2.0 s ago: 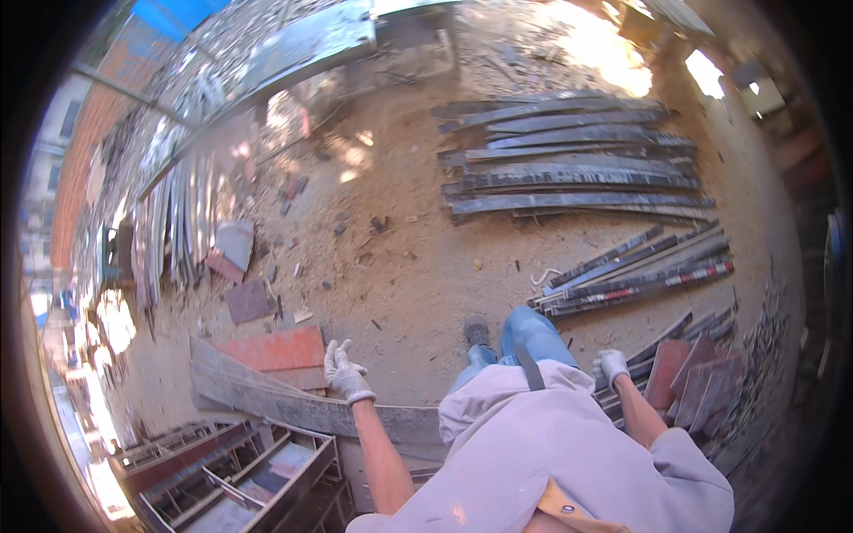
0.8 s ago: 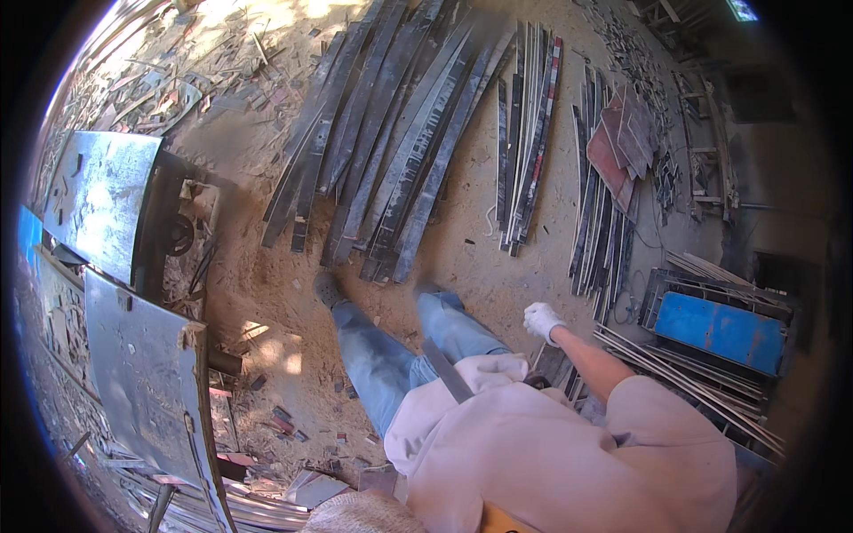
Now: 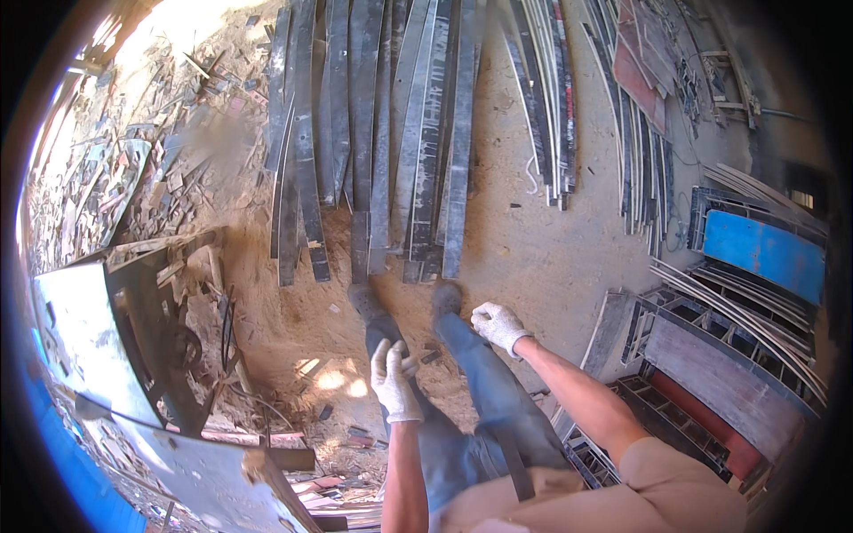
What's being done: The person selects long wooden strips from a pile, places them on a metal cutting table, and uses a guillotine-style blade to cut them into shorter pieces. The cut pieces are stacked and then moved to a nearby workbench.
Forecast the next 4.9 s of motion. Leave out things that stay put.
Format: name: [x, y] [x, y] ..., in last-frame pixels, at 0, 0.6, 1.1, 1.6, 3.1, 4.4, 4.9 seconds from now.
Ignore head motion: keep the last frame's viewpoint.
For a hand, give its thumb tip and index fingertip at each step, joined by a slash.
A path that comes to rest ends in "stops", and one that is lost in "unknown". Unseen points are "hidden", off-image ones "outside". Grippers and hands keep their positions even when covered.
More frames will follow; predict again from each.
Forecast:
long dark plywood strip with pointed tip: hidden hidden hidden hidden [358, 114] [301, 199] [307, 186]
long dark plywood strip with tapered end: hidden hidden hidden hidden hidden [368, 109] [439, 132]
gray plywood strip with angled end: [339, 93] [339, 93] [367, 96] [380, 99] hidden hidden hidden
left hand: [392, 349]/[386, 341] [370, 294]/[368, 291] [372, 291]/[374, 289] [376, 290]/[377, 290] [372, 291]/[365, 293] [382, 300]/[367, 295] [392, 307]/[375, 299]
right hand: [472, 317]/[473, 315] [353, 212]/[374, 176] [386, 215]/[393, 199] [400, 206]/[404, 198] [377, 194]/[382, 208] [374, 185]/[385, 172] [515, 320]/[529, 309]

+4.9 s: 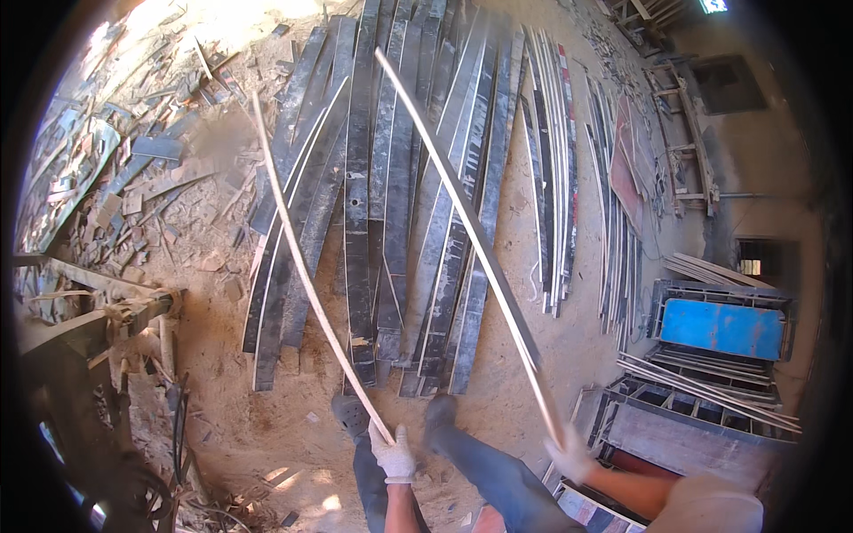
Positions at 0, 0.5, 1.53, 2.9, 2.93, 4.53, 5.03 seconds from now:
long dark plywood strip with pointed tip: [301, 266] [310, 300] [513, 375] [397, 355] [396, 353] [493, 452] hidden
long dark plywood strip with tapered end: [473, 233] [451, 324] [666, 419] [359, 390] [357, 389] [458, 459] hidden
long dark plywood strip: hidden hidden hidden [425, 194] [431, 195] [580, 424] hidden
left hand: [402, 430]/[377, 419] [413, 466]/[388, 455] outside/[501, 526] outside outside outside unknown
right hand: [547, 442]/[557, 430] [533, 501]/[535, 479] [736, 284]/[742, 272] [419, 285]/[432, 279] [430, 296]/[435, 295] [611, 173]/[593, 165] [268, 350]/[296, 353]

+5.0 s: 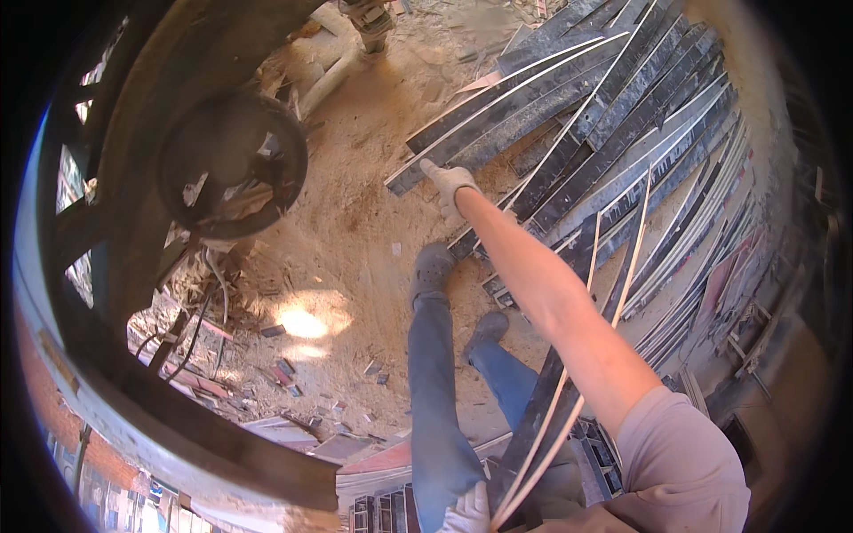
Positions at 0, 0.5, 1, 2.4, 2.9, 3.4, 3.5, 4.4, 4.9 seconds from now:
long dark plywood strip with pointed tip: hidden hidden hidden hidden [547, 384] [564, 430] [569, 446] [533, 506] [472, 468]
long dark plywood strip with tapered end: hidden hidden hidden hidden [510, 392] [539, 443] [552, 455] [520, 512] [457, 471]
long dark plywood strip: hidden hidden hidden hidden [543, 435] [551, 427] [562, 435] [514, 480] [463, 474]
shorter dark plywood strip with square ends: [493, 93] [493, 93] [493, 93] [539, 135] [627, 293] [525, 413] [543, 417] [563, 409] [479, 456]
long gray plywood strip: [500, 107] [549, 136] [571, 164] stops
right hand: [422, 163]/[436, 186] [471, 219]/[467, 224] [449, 139]/[487, 145] [501, 172]/[491, 163] [592, 404]/[591, 373] [504, 434]/[484, 435] [518, 447]/[494, 437] [514, 445]/[506, 435] [481, 436]/[475, 420]

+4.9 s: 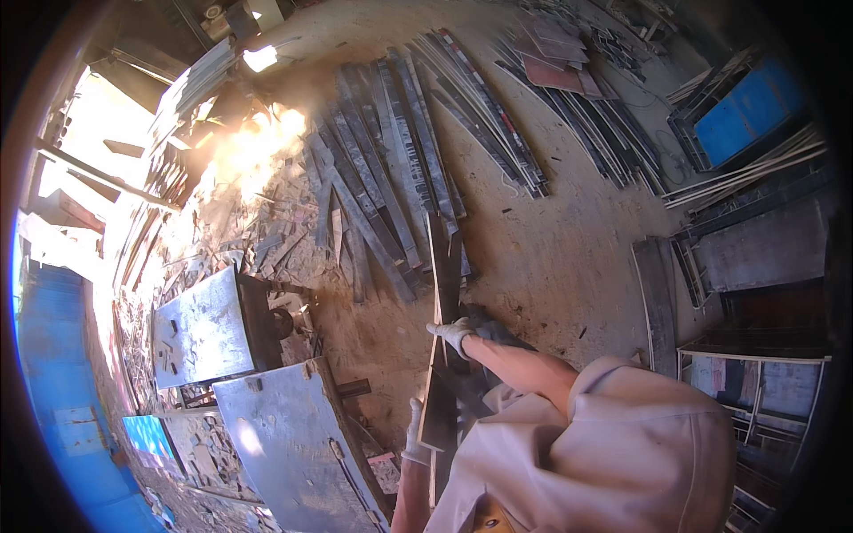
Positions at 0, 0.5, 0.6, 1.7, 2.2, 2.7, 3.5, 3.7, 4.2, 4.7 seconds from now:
long dark plywood strip with pointed tip: [444, 340] [432, 369] [434, 369] [295, 346] [314, 407] [316, 439] [306, 409] [303, 399] [312, 377] [304, 398]
long dark plywood strip with tapered end: [439, 349] [426, 377] [428, 374] [291, 362] [310, 415] [315, 447] [305, 417] [302, 407] [310, 385] [303, 406]
long dark plywood strip: [450, 349] [441, 375] [442, 370] [303, 361] [321, 415] [323, 447] [315, 417] [310, 408] [319, 384] [311, 406]
shorter dark plywood strip with square ends: [443, 333] [443, 384] [444, 380] [306, 348] [318, 422] [321, 452] [322, 426] [316, 417] [321, 406] [320, 418]
left hand: [415, 402]/[441, 393] [434, 409]/[429, 396] [441, 412]/[425, 401] [347, 496]/[308, 493] [350, 515]/[334, 512] outside [337, 502]/[339, 500] [335, 493]/[339, 499] [361, 518]/[364, 518] [346, 496]/[343, 489]
right hand: [427, 325]/[453, 329] [413, 376]/[424, 386] [415, 375]/[422, 386] [301, 361]/[293, 382] [330, 450]/[331, 442] [311, 379]/[287, 391] [310, 370]/[282, 384] [311, 372]/[295, 377] [313, 413]/[292, 420] [300, 355]/[292, 364]

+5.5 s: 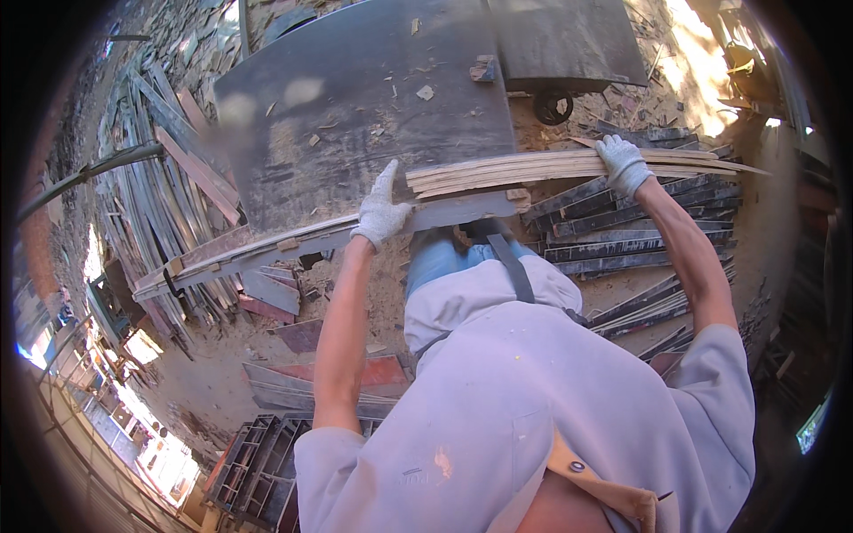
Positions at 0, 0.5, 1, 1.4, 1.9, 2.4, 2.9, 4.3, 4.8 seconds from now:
long dark plywood strip with pointed tip: [573, 164] [587, 168] [582, 168] [587, 164] [568, 158] [470, 140] [468, 128] [445, 123] [445, 123]
long dark plywood strip with tapered end: [560, 156] [575, 161] [570, 160] [575, 157] [557, 150] [459, 133] [456, 122] [432, 114] [432, 114]
long dark plywood strip: [560, 169] [575, 173] [570, 172] [575, 171] [557, 162] [465, 145] [462, 133] [427, 127] [427, 127]
shorter dark plywood strip with square ends: [540, 176] [559, 178] [554, 178] [558, 178] [536, 167] [421, 161] [401, 151] [369, 17] outside
left hand: [410, 210]/[392, 163] [462, 232]/[434, 161] [449, 204]/[410, 168] [421, 188]/[425, 166] [414, 175]/[396, 150] [257, 198]/[239, 187] [340, 183]/[332, 138] [328, 51]/[324, 20] [314, 20]/outside
right hand: [610, 168]/[601, 149] [614, 172]/[608, 155] [616, 170]/[608, 156] [623, 165]/[615, 151] [604, 161]/[596, 147] [422, 149]/[416, 138] [384, 163]/[371, 137] [395, 25]/outside outside

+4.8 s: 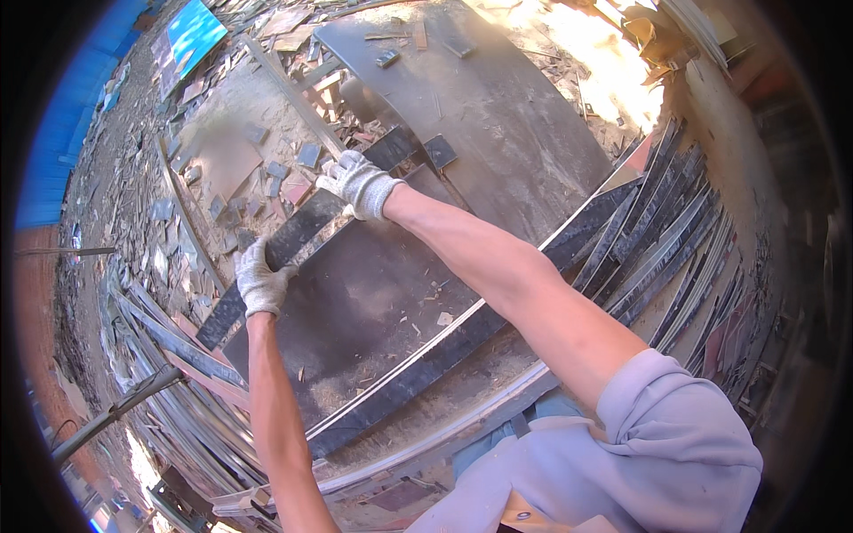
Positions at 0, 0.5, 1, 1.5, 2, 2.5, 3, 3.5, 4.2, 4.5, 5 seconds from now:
long dark plywood strip with pointed tip: [469, 324] [469, 324] [469, 324] [472, 320] [455, 344] [455, 342] [481, 325] [518, 304] [592, 276] [592, 282] [610, 268]
long dark plywood strip with tapered end: [450, 328] [450, 328] [450, 328] [454, 326] [435, 351] [435, 349] [464, 331] [502, 310] [581, 281] [582, 286] [600, 271]
long dark plywood strip: [457, 340] [457, 340] [457, 340] [460, 334] [445, 363] [445, 360] [472, 343] [508, 323] [585, 292] [586, 297] [604, 283]
shorter dark plywood strip with square ends: [307, 223] [456, 267] [423, 375] [424, 376] [417, 391] [421, 386] [443, 375] [473, 359] [561, 326] [564, 331] [581, 318]
left hand: [293, 271]/[264, 235] [390, 395]/[350, 369] [339, 440]/[318, 410] [329, 439]/[319, 421] [363, 425]/[313, 421] [332, 421]/[309, 422] [353, 414]/[330, 410] [385, 406]/[365, 398] [472, 381]/[475, 358] [494, 394]/[460, 369] [532, 381]/[511, 348]
right hand: [343, 210]/[321, 179] [428, 336]/[414, 294] [496, 374]/[498, 334] [505, 329]/[477, 303] [525, 311]/[511, 299] [526, 304]/[497, 276] [538, 298]/[520, 284] [558, 288]/[548, 277] [648, 245]/[635, 235] [642, 249]/[629, 239] [637, 254]/[625, 242]

